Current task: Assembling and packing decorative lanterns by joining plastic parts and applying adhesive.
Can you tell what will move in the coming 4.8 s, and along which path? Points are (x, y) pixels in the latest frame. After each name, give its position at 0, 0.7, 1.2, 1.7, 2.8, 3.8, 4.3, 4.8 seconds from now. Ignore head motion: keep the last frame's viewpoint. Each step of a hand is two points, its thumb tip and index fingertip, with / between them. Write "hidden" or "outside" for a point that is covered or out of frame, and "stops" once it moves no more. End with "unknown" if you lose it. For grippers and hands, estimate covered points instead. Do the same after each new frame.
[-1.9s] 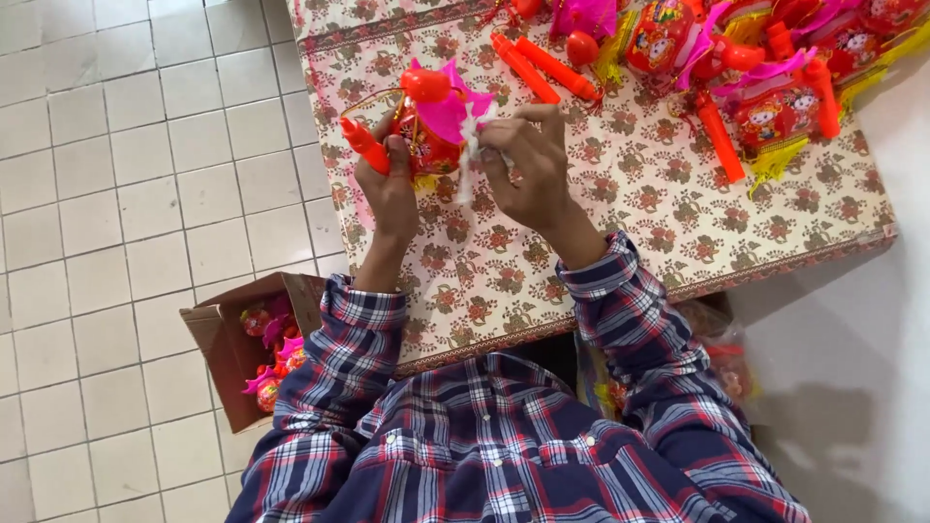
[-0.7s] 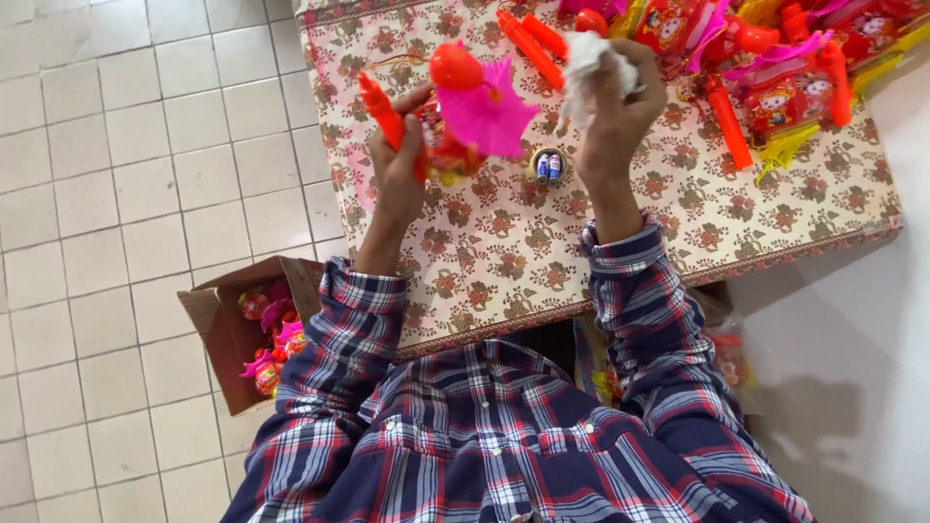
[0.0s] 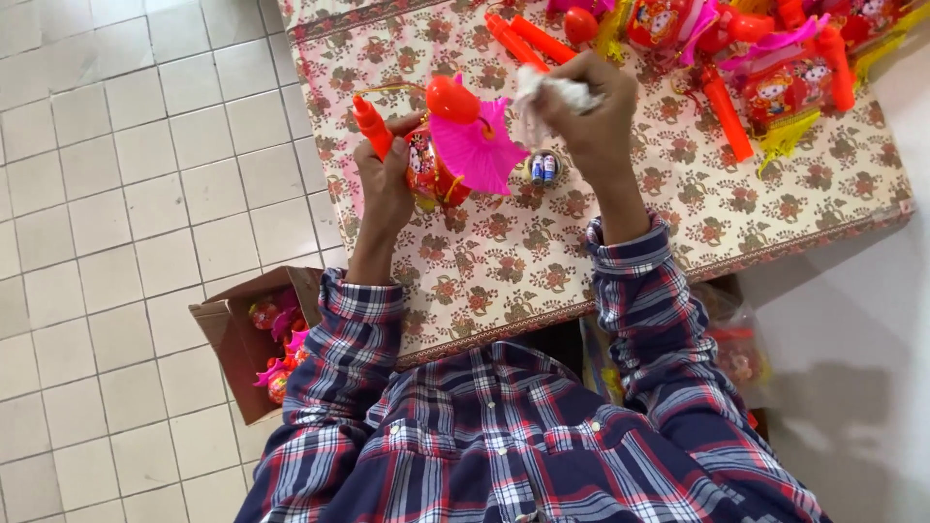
red toy lantern with pink roof: (453, 153) (463, 161) (489, 173) (458, 139) (400, 130) (315, 274) (337, 265) (346, 279)
crumpled white cloth: (552, 93) (532, 120) (534, 97) (514, 135) (488, 163) (617, 190) stops
left hand: (404, 137)/(422, 117) (415, 137)/(443, 128) (466, 196)/(475, 138) (485, 181)/(449, 104) (408, 160)/(379, 108) (298, 265)/(295, 247) (333, 279)/(310, 257) (337, 291)/(327, 288)
right hand: (529, 88)/(546, 85) (503, 130)/(505, 106) (522, 92)/(532, 74) (493, 134)/(508, 110) (478, 142)/(485, 88) (360, 240)/(364, 215) (359, 272)/(365, 259) (373, 302)/(379, 297)

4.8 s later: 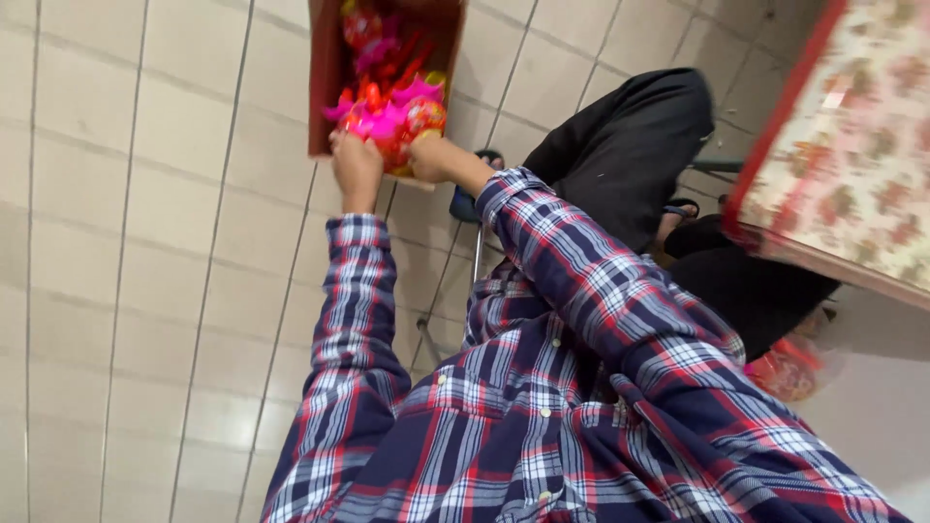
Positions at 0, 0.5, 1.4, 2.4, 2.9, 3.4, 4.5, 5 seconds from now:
red toy lantern with pink roof: (384, 128) (309, 234) stops
orange plastic handle tube: hidden hidden hidden hidden outside (734, 89) (617, 125) (634, 127)
left hand: (367, 141)/(355, 134) (468, 46)/(494, 55) outside outside outside (725, 109)/(737, 70) (634, 156)/(612, 127) (606, 116)/(632, 110)
right hand: (409, 165)/(415, 161) (508, 156)/(509, 116) outside outside outside outside (621, 112)/(631, 109) (645, 107)/(638, 101)

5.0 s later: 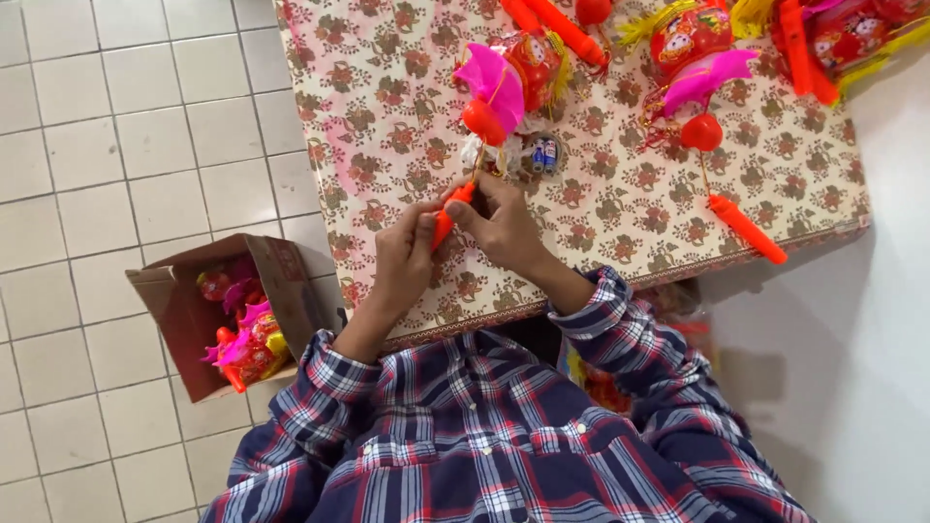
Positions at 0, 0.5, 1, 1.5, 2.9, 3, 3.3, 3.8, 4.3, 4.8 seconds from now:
orange plastic handle tube: (449, 218) (444, 198) (440, 216) (454, 209) (390, 229) (404, 219) (447, 212) (456, 216) (481, 224) (466, 229)
blue and white battery: (539, 154) (539, 154) (539, 154) (539, 154) (539, 154) (541, 155) (547, 159) (556, 166) (534, 228) (482, 237)
blue and white battery: (551, 154) (551, 154) (551, 154) (551, 154) (551, 154) (553, 155) (558, 160) (567, 167) (540, 212) (516, 224)
left hand: (428, 214)/(450, 206) (434, 208)/(438, 195) (425, 221)/(434, 204) (446, 226)/(453, 201) (389, 241)/(406, 231) (422, 220)/(417, 226) (462, 217)/(464, 214) (471, 224)/(469, 205) (499, 240)/(489, 210) (481, 249)/(469, 222)
right hand: (444, 206)/(447, 201) (432, 200)/(448, 191) (431, 219)/(437, 196) (440, 211)/(444, 187) (452, 207)/(462, 194) (482, 188)/(497, 170) (531, 174)/(534, 145) (565, 182)/(573, 152) (546, 227)/(548, 202) (481, 242)/(464, 219)

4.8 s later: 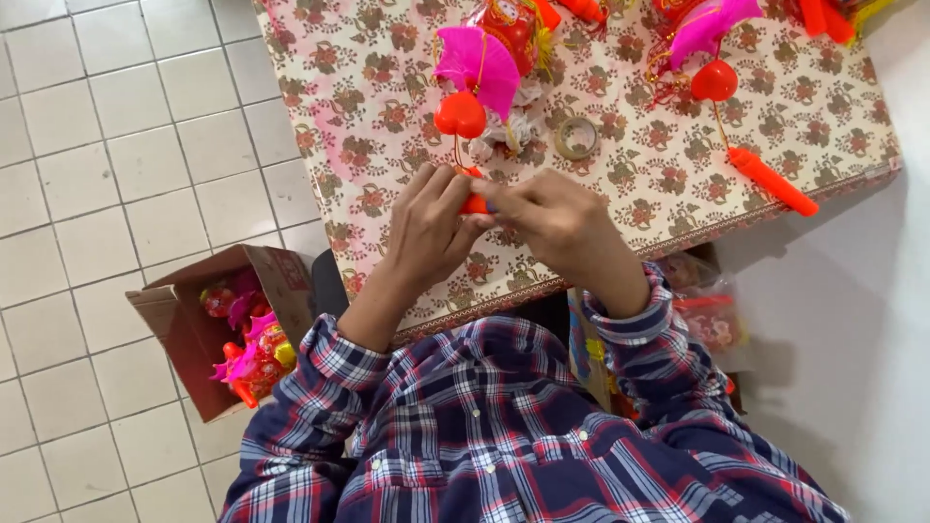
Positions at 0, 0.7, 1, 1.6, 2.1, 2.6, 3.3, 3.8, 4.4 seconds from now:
orange plastic handle tube: (472, 200) (455, 202) (441, 188) (416, 173) (434, 167) (449, 165) stops
blue and white battery: (525, 189) (481, 211) (462, 187) (449, 168) (441, 156) hidden hidden hidden hidden
left hand: (491, 219)/(474, 195) (474, 218)/(475, 190) (464, 203)/(455, 176) (440, 161)/(419, 174) (444, 167)/(451, 158) (463, 174)/(460, 155) (445, 164)/(456, 152) (447, 164)/(460, 181) (457, 170)/(464, 168)
right hand: (490, 210)/(470, 185) (470, 231)/(509, 218) (454, 206)/(485, 187) (476, 189)/(455, 175) (472, 152)/(467, 132) (466, 154)/(466, 123) (465, 144)/(450, 123) (460, 145)/(459, 137) (459, 140)/(463, 132)

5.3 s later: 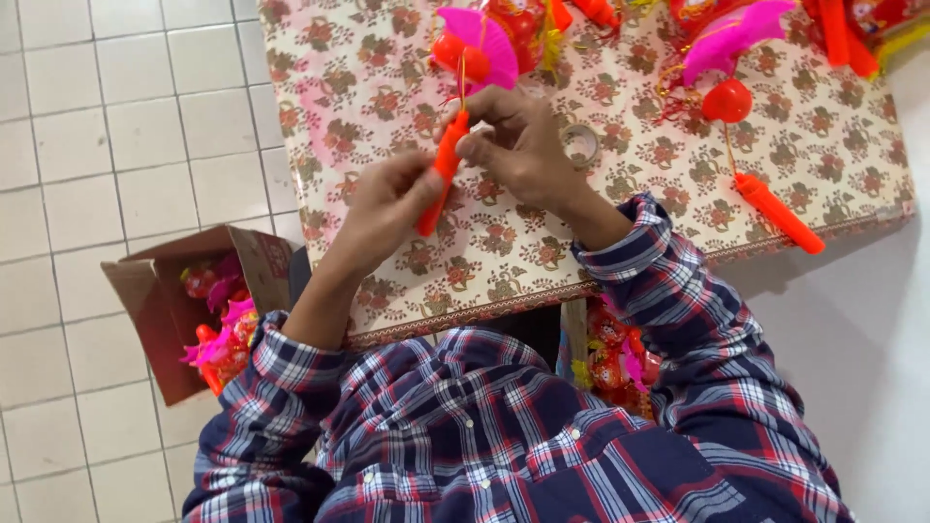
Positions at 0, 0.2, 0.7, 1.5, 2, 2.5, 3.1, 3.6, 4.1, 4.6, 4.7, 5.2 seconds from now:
crumpled white cloth: (452, 137) (452, 137) (452, 137) (452, 137) (452, 137) (452, 137) (452, 137) (452, 137) (452, 137) (490, 153) (515, 145) (515, 145)
red toy lantern with pink roof: (497, 36) (497, 36) (497, 36) (477, 35) outside (482, 58) (488, 36) (483, 32) (468, 78) stops
orange plastic handle tube: (439, 183) (431, 168) (422, 159) (352, 112) (387, 51) (357, 76) (378, 96) (393, 108) (384, 219) (381, 200) (391, 198) (417, 237)
left hand: (446, 175)/(457, 181) (458, 179)/(411, 179) (433, 169)/(421, 144) (363, 137)/(362, 108) (396, 76)/(416, 70) (367, 100)/(386, 124) (386, 111)/(395, 141) (389, 124)/(407, 121) (385, 202)/(392, 185) (372, 207)/(392, 179) (393, 216)/(401, 185) (396, 237)/(429, 223)
right hand: (454, 146)/(444, 127) (439, 133)/(463, 135) (434, 137)/(443, 125) (465, 97)/outside (505, 48)/outside (543, 65)/(545, 29) (471, 83)/outside (475, 77)/outside (469, 113)/(459, 86) (511, 147)/(500, 122) (476, 178)/(475, 181) (397, 225)/(411, 216)

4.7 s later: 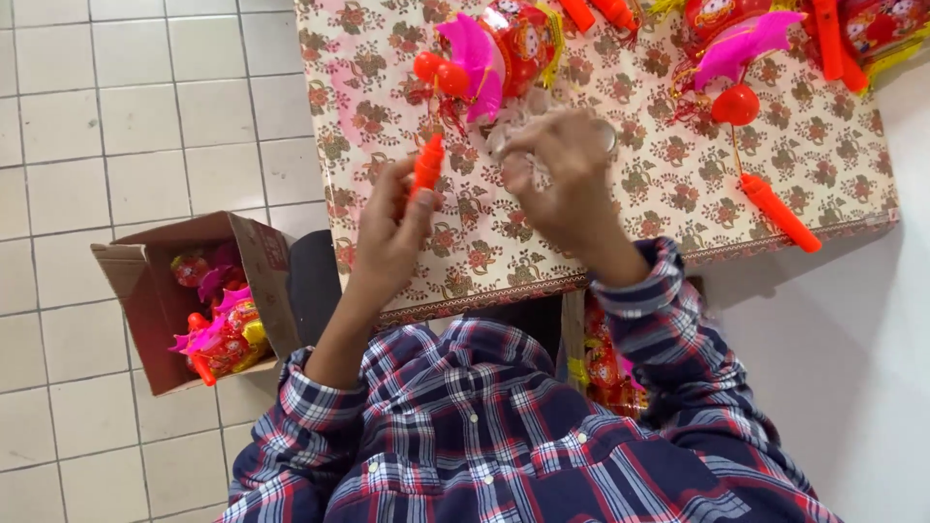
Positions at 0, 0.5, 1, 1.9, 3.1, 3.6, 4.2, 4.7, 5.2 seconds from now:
orange plastic handle tube: (424, 174) (448, 213) (453, 214) (450, 222) (439, 230) (428, 216) (457, 177) (507, 128) (521, 125)
blue and white battery: hidden hidden hidden hidden (457, 191) (446, 205) (623, 126) (623, 136) (623, 136)
left hand: (426, 191)/(433, 163) (428, 212)/(458, 202) (468, 230)/(447, 209) (471, 238)/(450, 199) (417, 217)/(443, 200) (435, 213)/(444, 205) (470, 180)/(469, 163) (548, 161)/(560, 140) (524, 144)/(573, 132)
right hand: (509, 158)/(505, 163) (433, 198)/(444, 193) (444, 208)/(460, 193) (443, 206)/(473, 200) (472, 168)/(489, 153) (472, 186)/(469, 173) (649, 127)/(649, 123) (612, 159)/(596, 135) (607, 175)/(588, 154)

